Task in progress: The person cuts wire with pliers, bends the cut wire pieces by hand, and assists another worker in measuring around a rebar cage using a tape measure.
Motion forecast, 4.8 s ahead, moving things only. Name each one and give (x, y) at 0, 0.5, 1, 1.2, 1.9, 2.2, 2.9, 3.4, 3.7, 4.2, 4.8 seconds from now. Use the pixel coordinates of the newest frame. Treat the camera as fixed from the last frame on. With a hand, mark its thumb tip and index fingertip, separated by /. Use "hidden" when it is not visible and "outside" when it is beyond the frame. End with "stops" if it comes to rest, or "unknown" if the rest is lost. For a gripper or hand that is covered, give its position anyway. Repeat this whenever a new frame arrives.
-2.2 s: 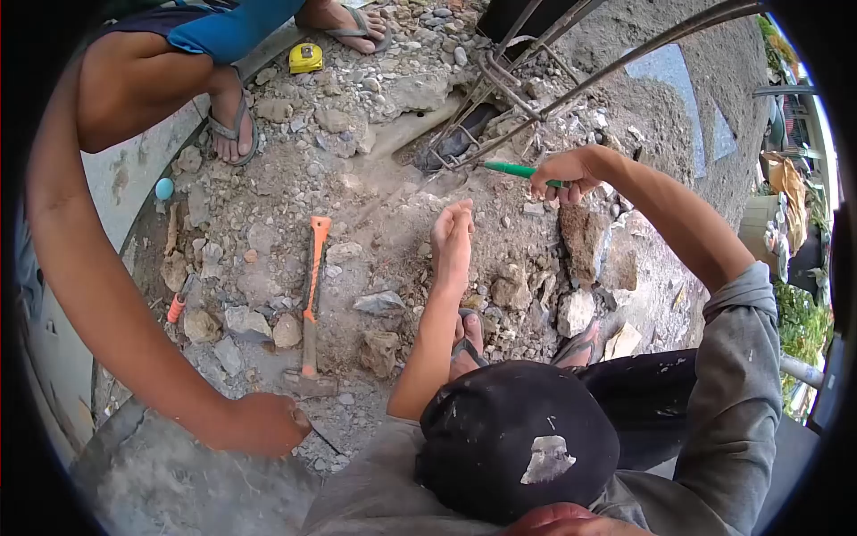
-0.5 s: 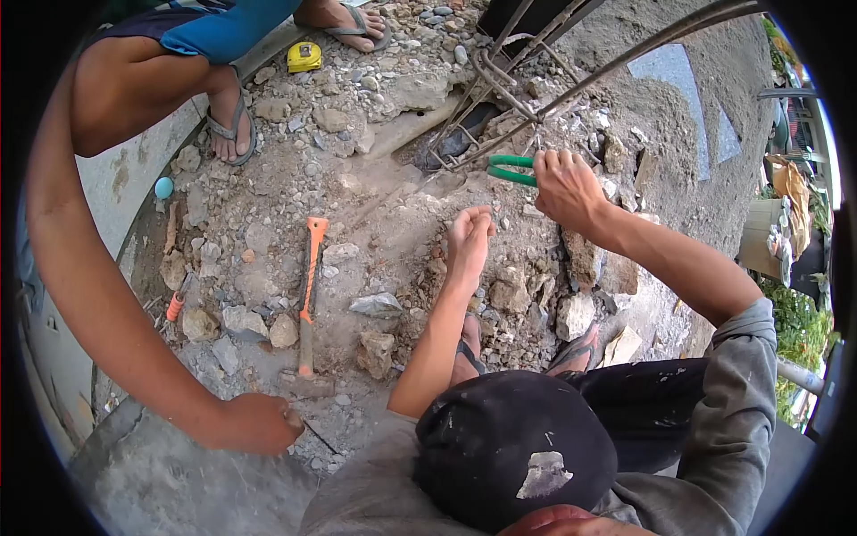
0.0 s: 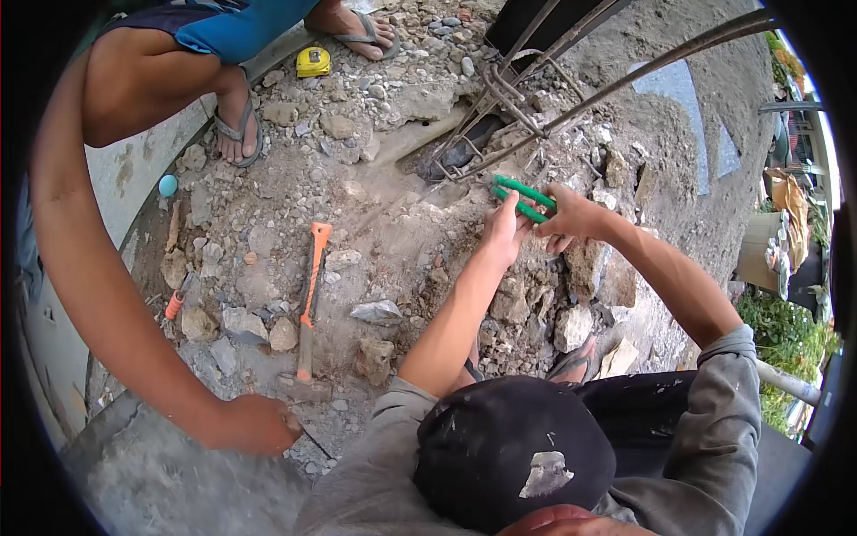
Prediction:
green-handled pliers: (520, 197) (519, 191) (512, 197) (508, 203) (501, 206) (505, 201) (506, 201) (499, 202) (518, 212) (513, 203) (516, 200)
left hand: (514, 193)/(525, 200) (495, 196)/(499, 206) (499, 191)/(515, 197) (497, 193)/(510, 200) (500, 179)/(509, 184) (509, 181)/(517, 189) (519, 187)/(527, 193) (508, 183)/(513, 198) (517, 179)/(525, 192) (513, 181)/(518, 192) (515, 183)/(528, 198)
right hand: (538, 232)/(539, 209) (527, 206)/(542, 218) (531, 200)/(528, 213) (522, 202)/(519, 214) (501, 233)/(506, 232) (520, 234)/(535, 212) (530, 228)/(541, 203) (508, 232)/(530, 204) (513, 234)/(517, 230) (531, 243)/(541, 241) (529, 228)/(538, 224)

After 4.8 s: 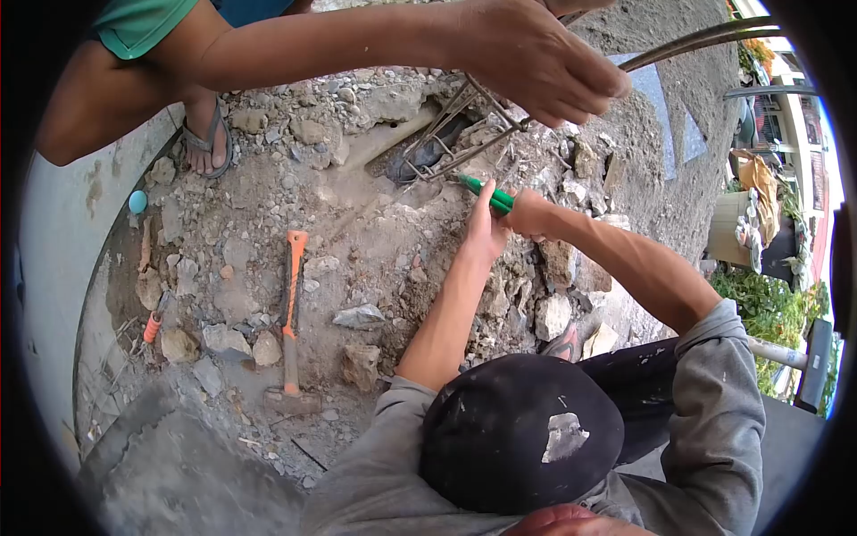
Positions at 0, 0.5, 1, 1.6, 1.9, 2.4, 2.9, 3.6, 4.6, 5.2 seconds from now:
green-handled pliers: (490, 196) (480, 197) (479, 197) (478, 202) (481, 196) (481, 194) (490, 195) (480, 203) (489, 206) (534, 225)
left hand: (488, 179)/(502, 192) (479, 181)/(493, 203) (482, 183)/(502, 191) (474, 185)/(492, 195) (485, 171)/(511, 190) (500, 172)/(504, 180) (495, 173)/(507, 186) (475, 177)/(490, 183) (490, 187)/(500, 199) (519, 215)/(480, 202)
right hand: (504, 222)/(513, 218) (495, 235)/(502, 237) (495, 234)/(512, 200) (482, 239)/(479, 238) (483, 231)/(488, 228) (515, 235)/(518, 224) (501, 222)/(510, 224) (492, 225)/(505, 214) (511, 241)/(523, 218) (563, 263)/(557, 266)

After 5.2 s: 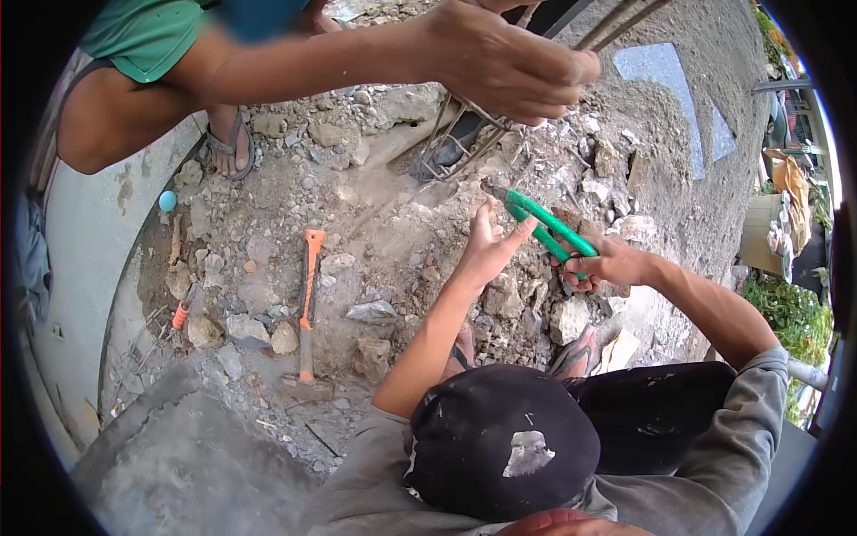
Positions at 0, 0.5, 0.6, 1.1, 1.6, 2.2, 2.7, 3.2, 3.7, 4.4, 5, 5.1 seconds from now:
green-handled pliers: (540, 228) (659, 256) (698, 254) (730, 246) (698, 231) (713, 212) (696, 217) (691, 221) (692, 235) (661, 234) (666, 226) (673, 223)
thin piece of tie wire: hidden hidden hidden (645, 184) (650, 185) (656, 187) (649, 188) (648, 195) (616, 179) (630, 236) (629, 216) (634, 215)
left hand: (525, 217)/(491, 203) (630, 202)/(611, 189) (656, 219)/(643, 196) (678, 181)/(659, 174) (654, 165)/(614, 167) (667, 171)/(643, 168) (646, 180)/(632, 176) (640, 182)/(625, 183) (644, 181)/(629, 180) (617, 197)/(606, 195) (628, 209)/(614, 196) (635, 208)/(620, 193)
right hand: (568, 268)/(563, 270) (618, 291)/(597, 226) (614, 258)/(601, 210) (656, 210)/(643, 191) (646, 235)/(633, 206) (659, 202)/(662, 184) (656, 211)/(653, 182) (654, 209)/(651, 189) (631, 172)/(630, 154) (642, 238)/(626, 245) (642, 216)/(628, 222) (645, 215)/(633, 220)

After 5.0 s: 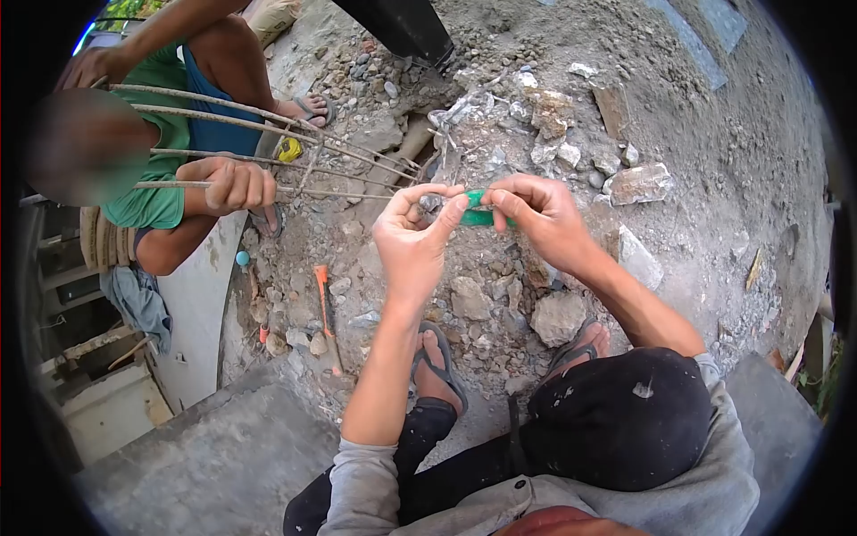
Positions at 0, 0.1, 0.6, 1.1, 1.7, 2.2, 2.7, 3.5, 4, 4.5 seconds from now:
green-handled pliers: (471, 209) (476, 202) (460, 177) (461, 183) (430, 222) (483, 239) (498, 257) (522, 318) (505, 312) (505, 312)
thin piece of tie wire: (474, 201) (477, 198) (530, 168) hidden hidden (490, 222) (484, 227) (541, 136) (507, 221) (487, 275)
left hand: (458, 197)/(444, 186) (462, 192)/(445, 181) (402, 176)/(394, 175) (366, 169)/(368, 162) (398, 193)/(389, 184) (464, 224)/(457, 210) (439, 201)/(457, 192) (534, 286)/(541, 271) (512, 246)/(498, 215) (389, 155)/(403, 198)
right hand: (496, 193)/(484, 208) (500, 190)/(490, 202) (532, 171)/(526, 164) (524, 212)/(519, 209) (588, 197)/(573, 181) (513, 224)/(512, 226) (504, 235)/(519, 260) (562, 114)/(552, 130) (536, 201)/(517, 221) (498, 260)/(488, 286)

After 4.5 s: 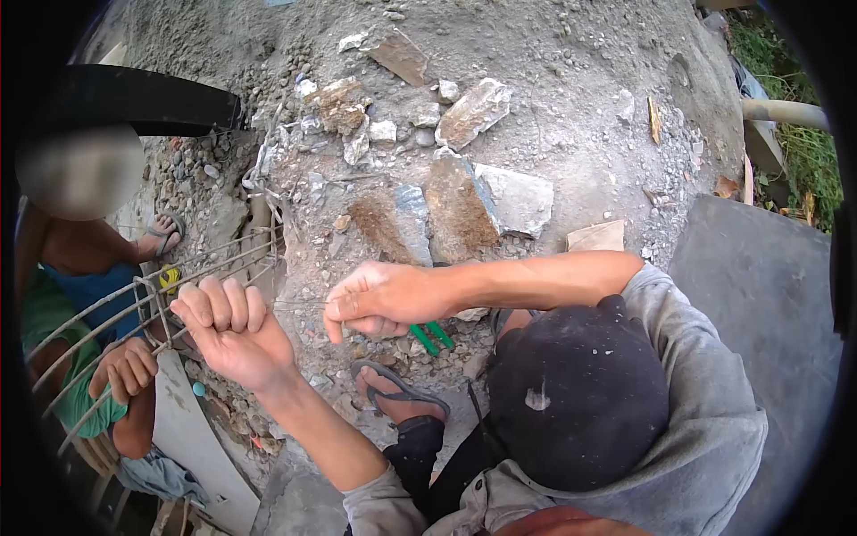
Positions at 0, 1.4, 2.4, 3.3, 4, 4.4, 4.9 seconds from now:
thin piece of tie wire: (329, 335) (423, 53) hidden hidden hidden hidden hidden
left hand: (176, 302)/(208, 329) (186, 298)/(192, 283) (187, 297)/(204, 319) (134, 464)/(159, 491) (212, 389)/(224, 405) (240, 351)/(242, 363) (262, 339)/(265, 353)
right hand: (329, 315)/(340, 342) (444, 54)/(443, 54) (289, 301)/(282, 262) (317, 365)/(307, 370) (397, 372)/(358, 366) (351, 308)/(345, 303) (305, 268)/(306, 258)

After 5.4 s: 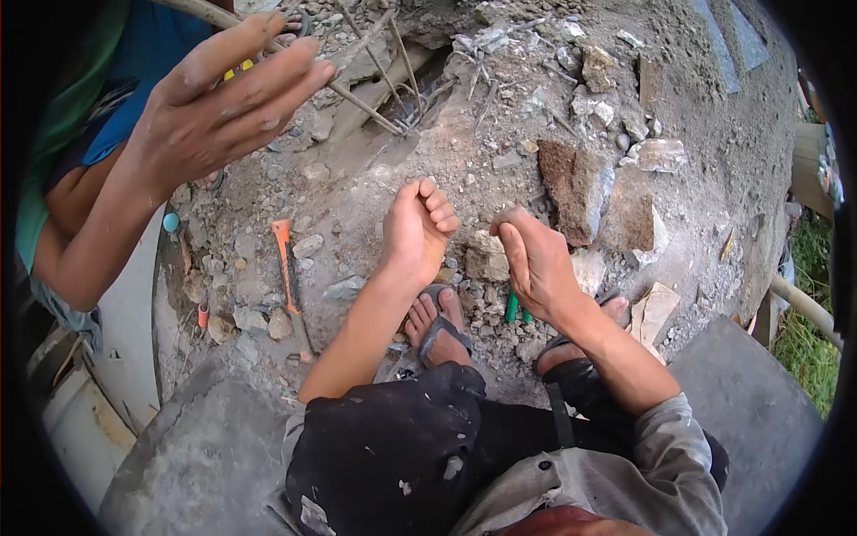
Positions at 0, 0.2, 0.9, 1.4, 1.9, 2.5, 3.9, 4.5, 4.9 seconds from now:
thin piece of tie wire: (485, 228) (472, 229) (435, 268) (443, 263) (431, 271) (416, 264) (463, 243) (468, 236) (456, 220)
left hand: (416, 183)/(420, 196) (427, 181)/(445, 189) (396, 170)/(411, 174) (431, 180)/(456, 198) (386, 172)/(389, 214) (349, 149)/(350, 195) (438, 249)/(428, 243) (447, 247)/(432, 241) (431, 226)/(411, 229)
right hand: (502, 230)/(501, 230) (479, 245)/(484, 240) (442, 270)/(441, 280) (447, 274)/(459, 293) (444, 277)/(456, 307) (429, 271)/(443, 304) (493, 246)/(494, 241) (489, 246)/(485, 244) (489, 226)/(489, 237)

